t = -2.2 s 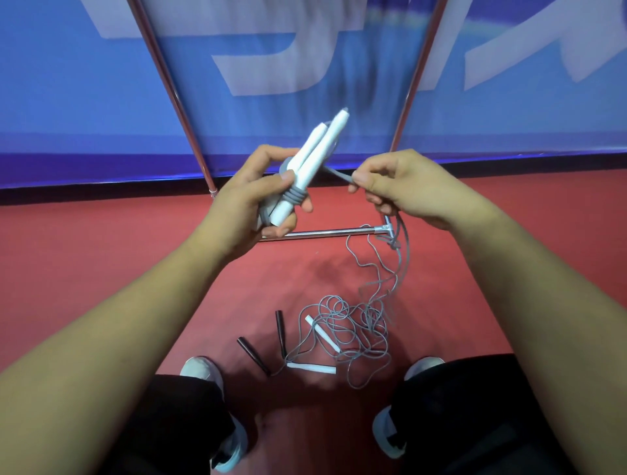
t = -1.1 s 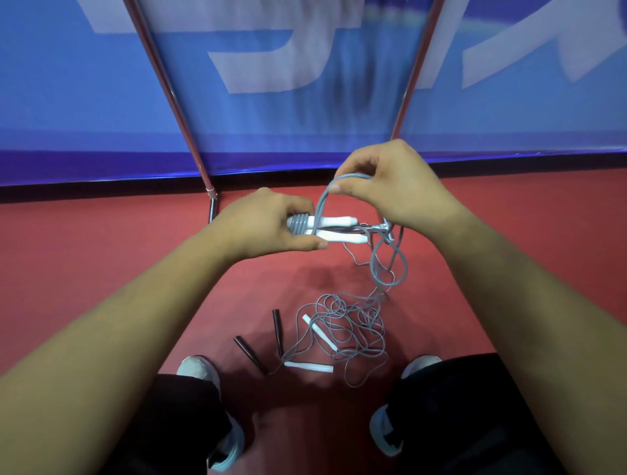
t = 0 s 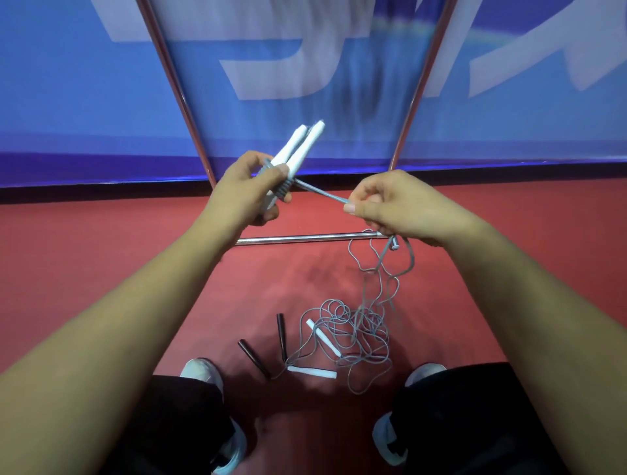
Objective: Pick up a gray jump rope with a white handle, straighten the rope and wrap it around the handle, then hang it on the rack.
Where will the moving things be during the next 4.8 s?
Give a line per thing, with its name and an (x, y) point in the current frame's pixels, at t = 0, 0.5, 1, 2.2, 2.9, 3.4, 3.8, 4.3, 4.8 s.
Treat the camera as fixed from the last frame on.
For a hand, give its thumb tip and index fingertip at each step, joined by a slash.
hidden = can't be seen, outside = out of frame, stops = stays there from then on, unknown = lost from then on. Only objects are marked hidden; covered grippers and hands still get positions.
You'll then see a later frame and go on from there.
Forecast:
gray jump rope with white handles: (290, 166) (312, 228) (309, 180) (240, 162) (246, 165) (313, 245) (321, 204) (286, 179) (297, 194)
left hand: (284, 167)/(275, 170) (320, 252)/(302, 228) (303, 178)/(306, 186) (241, 151)/(237, 148) (251, 170)/(241, 161) (318, 266)/(306, 244) (324, 219)/(319, 220) (283, 167)/(294, 162) (304, 207)/(289, 192)
right hand: (344, 209)/(354, 215) (338, 204)/(337, 212) (350, 194)/(357, 198) (364, 226)/(343, 229) (335, 219)/(343, 227) (339, 187)/(340, 193) (360, 179)/(367, 187) (345, 191)/(353, 200) (329, 219)/(338, 224)

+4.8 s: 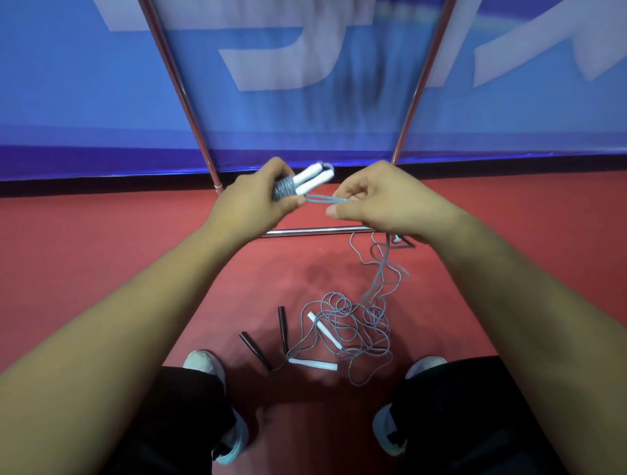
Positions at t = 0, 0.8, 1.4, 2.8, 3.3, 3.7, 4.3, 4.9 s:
gray jump rope with white handles: (296, 185) (305, 193) (290, 173) (291, 187) (295, 180) (321, 218) (295, 196) (286, 184)
left hand: (304, 198)/(288, 183) (309, 178)/(320, 165) (301, 179)/(294, 169) (297, 164)/(311, 145) (305, 188)/(298, 173) (341, 228)/(323, 210) (300, 164)/(317, 183) (299, 159)/(299, 158)
right hand: (329, 210)/(338, 215) (351, 184)/(350, 199) (342, 196)/(346, 201) (351, 193)/(351, 195) (337, 208)/(343, 211) (339, 199)/(335, 200) (348, 195)/(336, 189) (368, 185)/(353, 196)

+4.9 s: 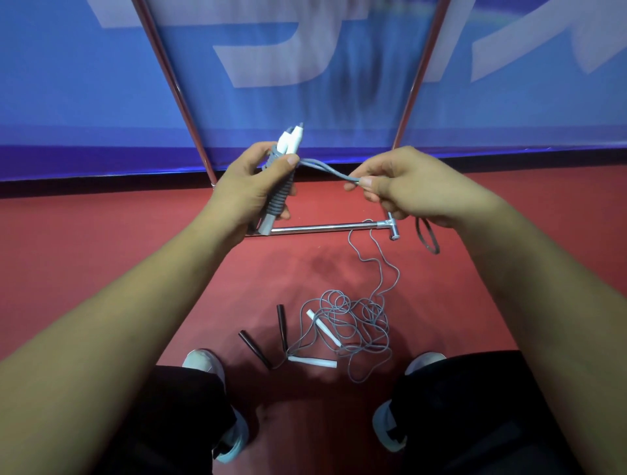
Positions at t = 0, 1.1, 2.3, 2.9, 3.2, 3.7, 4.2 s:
gray jump rope with white handles: (281, 181) (315, 202) (289, 188) (312, 203) (296, 201) (289, 201) (302, 210)
left hand: (294, 155)/(294, 154) (338, 203)/(331, 211) (305, 198)/(294, 175) (333, 185)/(325, 193) (307, 153)/(321, 164) (298, 152)/(309, 161) (314, 162)/(332, 173)
right hand: (364, 181)/(349, 193) (341, 176)/(346, 187) (327, 200)/(340, 213) (334, 177)/(353, 182) (338, 180)/(340, 181) (339, 180)/(330, 162) (352, 144)/(344, 145)

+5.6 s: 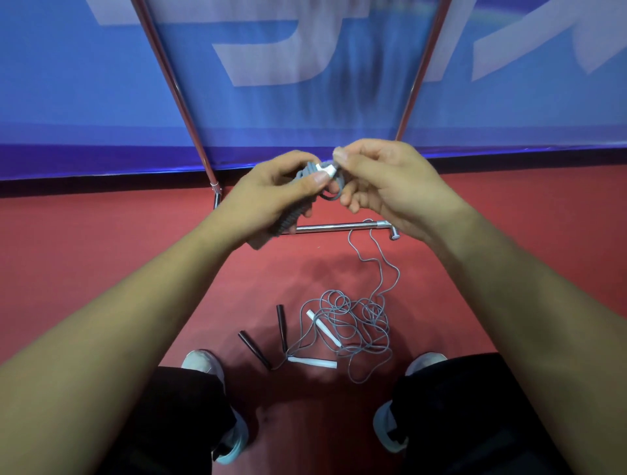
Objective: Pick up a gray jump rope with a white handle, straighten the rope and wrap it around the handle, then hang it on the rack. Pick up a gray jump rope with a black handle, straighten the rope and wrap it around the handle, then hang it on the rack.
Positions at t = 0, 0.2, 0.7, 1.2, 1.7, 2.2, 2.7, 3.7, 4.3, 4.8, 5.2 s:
gray jump rope with white handles: (305, 191) (302, 183) (305, 198) outside outside outside outside hidden hidden hidden hidden
gray jump rope with black handles: (282, 332) (282, 332) (282, 332) (282, 332) (282, 332) (282, 332) (282, 332) (282, 332) (282, 326) (279, 275) (248, 173)
tangled gray jump rope with white handles: (339, 338) (339, 338) (339, 338) (339, 338) (339, 338) (339, 338) (339, 338) (339, 338) (339, 338) (324, 331) (328, 315)
left hand: (328, 173)/(328, 180) (329, 183)/(323, 179) (323, 161)/(325, 158) outside outside outside outside (292, 291)/(290, 293) (273, 320)/(287, 313) (265, 276)/(268, 275) (246, 183)/(242, 198)
right hand: (334, 162)/(334, 172) (328, 175)/(333, 178) (350, 119)/(348, 121) outside outside outside outside (335, 289)/(340, 295) (295, 332)/(298, 334) (296, 288)/(296, 294) (325, 253)/(327, 264)

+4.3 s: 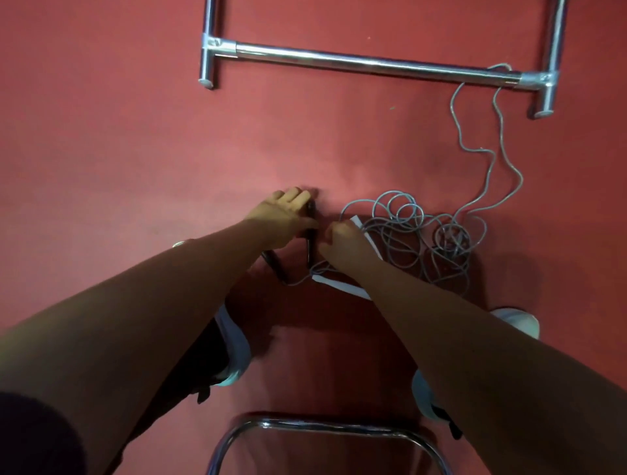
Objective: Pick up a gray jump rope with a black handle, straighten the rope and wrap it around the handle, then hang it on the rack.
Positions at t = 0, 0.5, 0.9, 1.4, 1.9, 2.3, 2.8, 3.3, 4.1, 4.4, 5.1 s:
gray jump rope with black handles: (311, 235) (321, 161) hidden hidden hidden hidden hidden hidden hidden hidden hidden
tangled gray jump rope with white handles: (382, 245) (371, 251) (403, 262) (427, 280) (427, 280) (427, 280) (464, 292) (462, 272) (465, 262) (497, 281) (502, 263)
left hand: (299, 227)/(322, 218) (295, 160)/(301, 158) unknown
right hand: (331, 253)/(334, 257) (348, 190)/(346, 201) (460, 147)/(463, 184) unknown

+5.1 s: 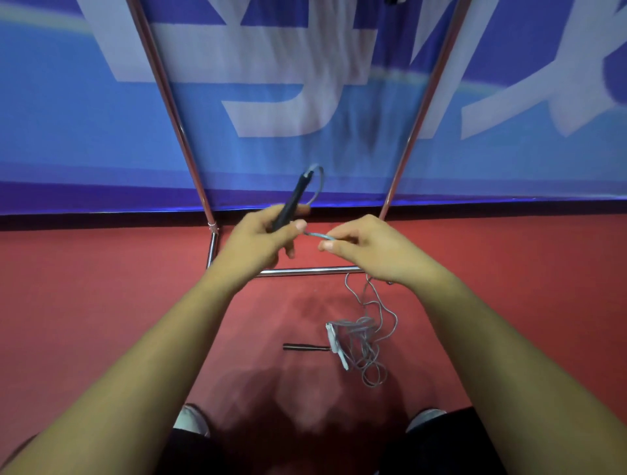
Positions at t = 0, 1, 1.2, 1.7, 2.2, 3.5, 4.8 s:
gray jump rope with black handles: (291, 206) (250, 180) (233, 182) (299, 220) (244, 195) (244, 186) (274, 197)
tangled gray jump rope with white handles: (348, 344) (341, 344) (343, 343) (343, 343) (348, 345) (347, 341) (339, 327)
left hand: (301, 224)/(308, 212) (271, 195)/(263, 207) (248, 199)/(249, 205) (308, 238)/(302, 246) (252, 209)/(253, 208) (266, 206)/(261, 209) (286, 220)/(294, 209)
right hand: (323, 242)/(330, 254) (349, 261)/(361, 268) (365, 248)/(364, 256) (324, 248)/(328, 256) (361, 223)/(355, 233) (363, 294)/(367, 302) (323, 239)/(322, 250)

